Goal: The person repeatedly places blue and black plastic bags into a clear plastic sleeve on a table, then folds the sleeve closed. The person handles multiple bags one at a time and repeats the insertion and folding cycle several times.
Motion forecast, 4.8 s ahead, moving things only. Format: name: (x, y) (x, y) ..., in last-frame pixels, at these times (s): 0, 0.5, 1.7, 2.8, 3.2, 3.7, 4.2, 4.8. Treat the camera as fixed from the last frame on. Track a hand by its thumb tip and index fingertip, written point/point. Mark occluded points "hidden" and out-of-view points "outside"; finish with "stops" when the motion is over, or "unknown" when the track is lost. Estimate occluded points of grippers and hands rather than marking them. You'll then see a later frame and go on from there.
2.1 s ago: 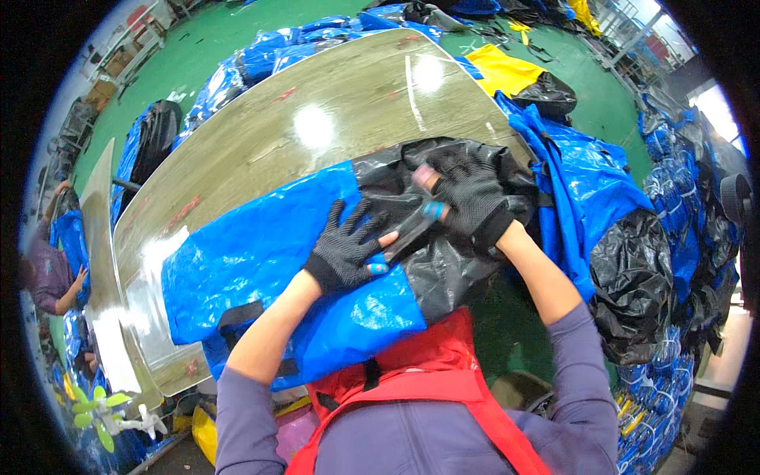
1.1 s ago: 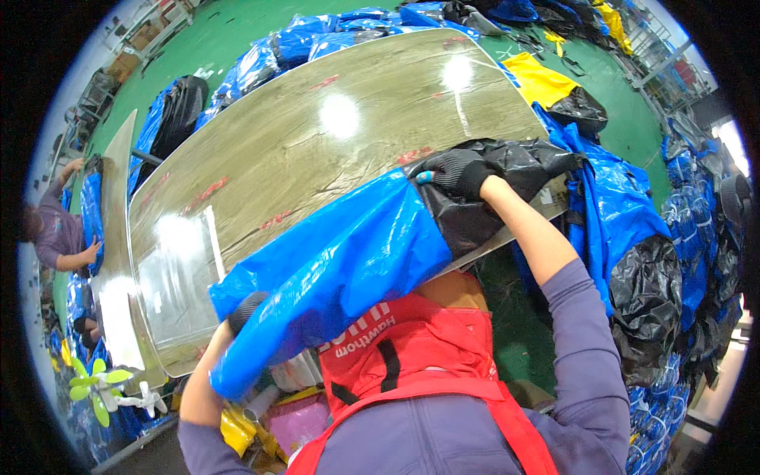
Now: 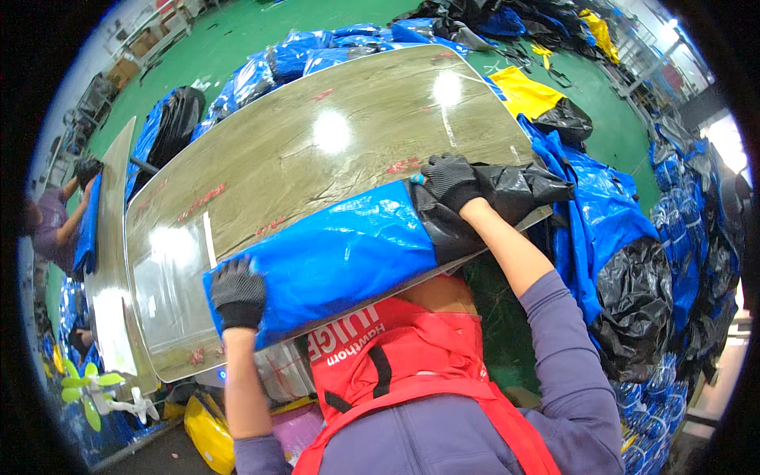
blue and black plastic bag: (374, 243) (386, 242) (332, 259) (343, 239) (382, 233) (396, 238) (407, 213) (407, 241)
left hand: (263, 274)/(250, 257) (428, 250)/(422, 200) (376, 260)/(369, 219) (286, 308)/(275, 254) (382, 220)/(379, 182) (405, 218)/(416, 184) (332, 244)/(344, 231) (207, 273)/(205, 273)
right hand: (416, 177)/(425, 172) (478, 179)/(468, 169) (375, 263)/(389, 205) (340, 296)/(327, 281) (354, 300)/(343, 278) (401, 246)/(419, 186) (440, 256)/(439, 229) (442, 234)/(436, 234)

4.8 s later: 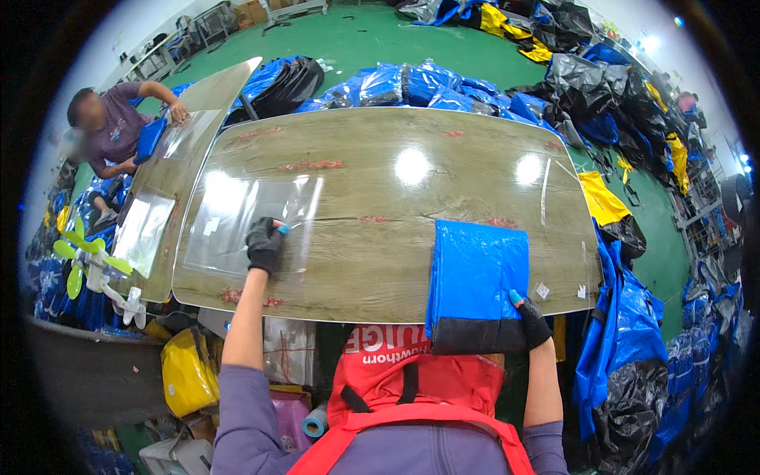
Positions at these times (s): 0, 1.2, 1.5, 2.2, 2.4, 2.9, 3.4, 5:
blue and black plastic bag: (477, 285) (410, 346) (403, 346) (404, 354) (412, 359) (435, 355) (435, 357) (426, 351)
clear plastic sleeve: (252, 226) (430, 242) (430, 246) (450, 262) (450, 283) (462, 276) (455, 302) (440, 349)
left hand: (283, 227)/(281, 227) (372, 314)/(353, 277) (367, 298)/(353, 276) (383, 314)/(370, 287) (389, 360)/(378, 324) (382, 333)/(378, 315) (398, 353)/(390, 319) (407, 364)/(409, 344)
right hand: (510, 289)/(500, 289) (464, 319)/(454, 319) (450, 313)/(459, 314) (482, 338)/(478, 331) (451, 371)/(448, 339) (469, 372)/(459, 361) (473, 363)/(466, 343) (459, 384)/(452, 352)

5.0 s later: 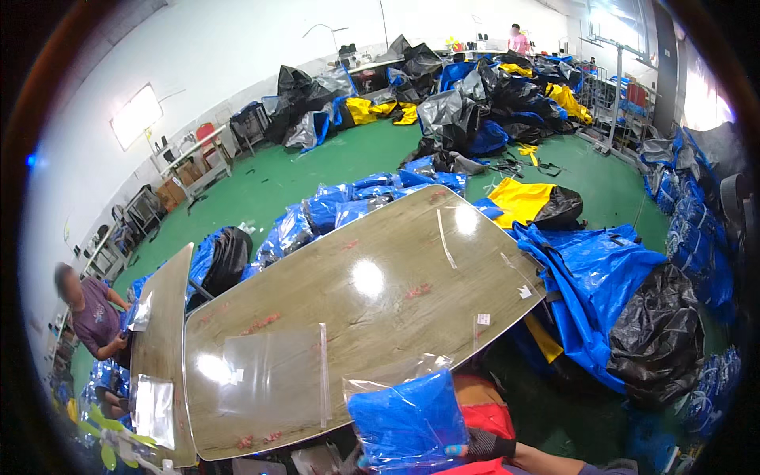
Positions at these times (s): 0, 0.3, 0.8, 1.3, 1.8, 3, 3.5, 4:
blue and black plastic bag: (407, 422) (377, 410) (390, 348) (389, 325) (418, 391) (413, 394) (406, 389) (432, 416)
clear plastic sleeve: (401, 413) (369, 401) (390, 350) (386, 325) (410, 372) (409, 385) (404, 385) (433, 414)
left hand: (399, 439)/(398, 423) (416, 437)/(414, 424) (376, 374)/(350, 326) (300, 324)/(312, 302) (319, 319)/(345, 335) (323, 334)/(341, 332) (320, 375)/(342, 361) (377, 384)/(367, 358)
right hand: (442, 432)/(431, 411) (446, 439)/(437, 408) (432, 366)/(430, 294) (440, 275)/(430, 267) (434, 289)/(435, 282) (437, 201)/(440, 197) (443, 326)/(428, 325) (427, 390)/(405, 367)

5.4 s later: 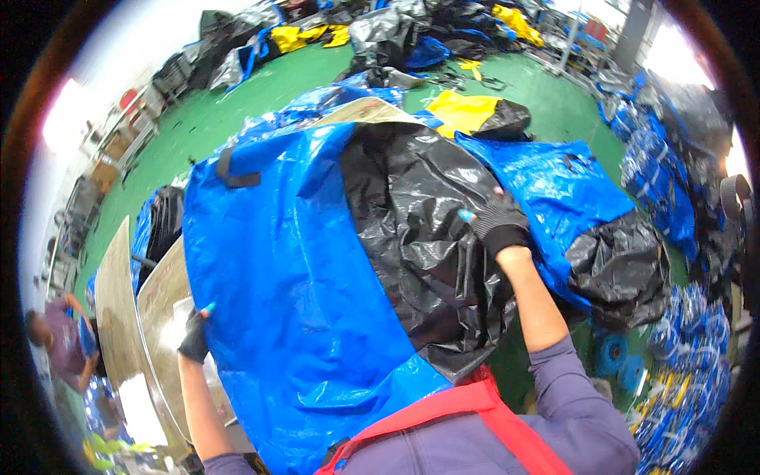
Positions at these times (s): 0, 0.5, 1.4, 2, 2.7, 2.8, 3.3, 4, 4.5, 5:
blue and black plastic bag: (344, 279) (318, 291) (322, 260) (336, 286) (324, 289) (324, 287) (327, 267) (318, 285) (322, 302) (342, 294)
left hand: (210, 306)/(217, 293) (191, 327)/(192, 337) (395, 287)/(386, 270) (386, 284)/(376, 249) (275, 408)/(253, 394) (367, 383)/(355, 361) (337, 261)/(322, 230) (205, 298)/(191, 288) (206, 339)/(210, 336) (300, 314)/(288, 285)
right hand: (458, 219)/(479, 199) (480, 195)/(486, 199) (400, 165)/(419, 150) (408, 219)/(403, 193) (412, 229)/(411, 196) (396, 228)/(397, 200) (377, 190)/(373, 167) (400, 252)/(377, 255) (401, 250)/(379, 253) (392, 239)/(379, 209)

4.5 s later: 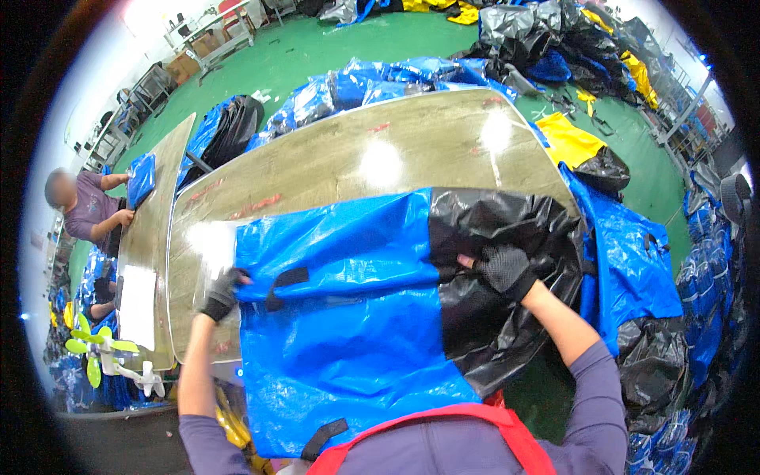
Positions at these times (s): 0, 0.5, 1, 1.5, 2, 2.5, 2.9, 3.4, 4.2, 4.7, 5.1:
blue and black plastic bag: (398, 303) (407, 297) (426, 296) (408, 279) (402, 273) (420, 269) (432, 268) (411, 275) (406, 272) (421, 263) (416, 267)
left hand: (237, 271)/(242, 269) (349, 285)/(348, 249) (440, 274)/(453, 235) (349, 304)/(375, 284) (246, 344)/(236, 331) (345, 284)/(339, 256) (445, 258)/(462, 231) (426, 315)/(436, 298) (268, 285)/(257, 278) (338, 287)/(327, 256) (455, 288)/(451, 241)
right hand: (478, 263)/(456, 257) (475, 250)/(475, 214) (514, 377)/(504, 352) (483, 249)/(488, 244) (486, 257)/(492, 248) (485, 257)/(499, 208) (489, 314)/(487, 283) (459, 245)/(479, 228) (483, 226)/(506, 225) (481, 231)/(492, 230) (508, 228)/(521, 222)

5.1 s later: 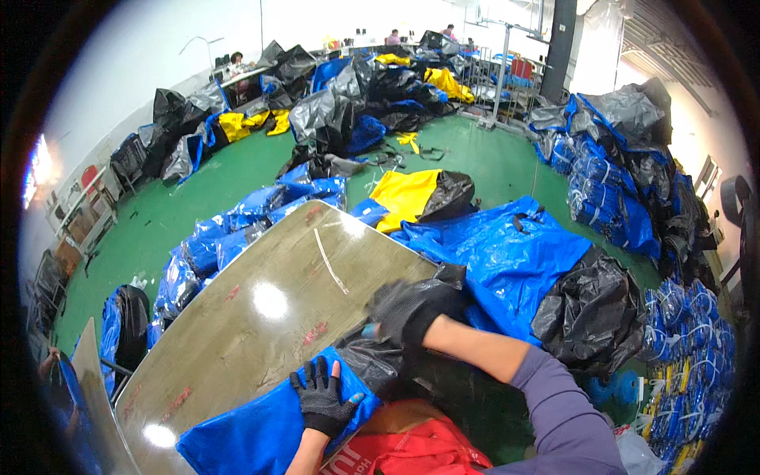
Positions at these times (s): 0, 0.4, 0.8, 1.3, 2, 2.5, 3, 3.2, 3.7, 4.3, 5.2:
blue and black plastic bag: (321, 398) (330, 393) (287, 423) (287, 417) (282, 420) (304, 387) (320, 379) (321, 382) (320, 387) (329, 373) (392, 390)
clear plastic sleeve: (181, 468) (181, 468) (181, 468) (181, 468) (181, 468) (181, 468) (181, 468) (181, 468) hidden hidden (257, 413)
left hand: (363, 395)/(336, 360) (390, 373)/(355, 340) (392, 391)/(376, 361) (311, 412)/(290, 385) (203, 456)/(202, 448) (278, 437)/(259, 402) (353, 377)/(334, 342) (357, 387)/(334, 351) (303, 374)/(295, 353) (303, 416)/(296, 400) (306, 414)/(287, 405)
right hand: (374, 322)/(383, 308) (429, 297)/(446, 277) (332, 389)/(318, 370) (299, 437)/(284, 384) (270, 422)/(259, 398) (311, 443)/(296, 430) (348, 441)/(337, 434) (326, 401)/(314, 377) (325, 373)/(315, 354) (373, 386)/(365, 368) (426, 373)/(415, 350)

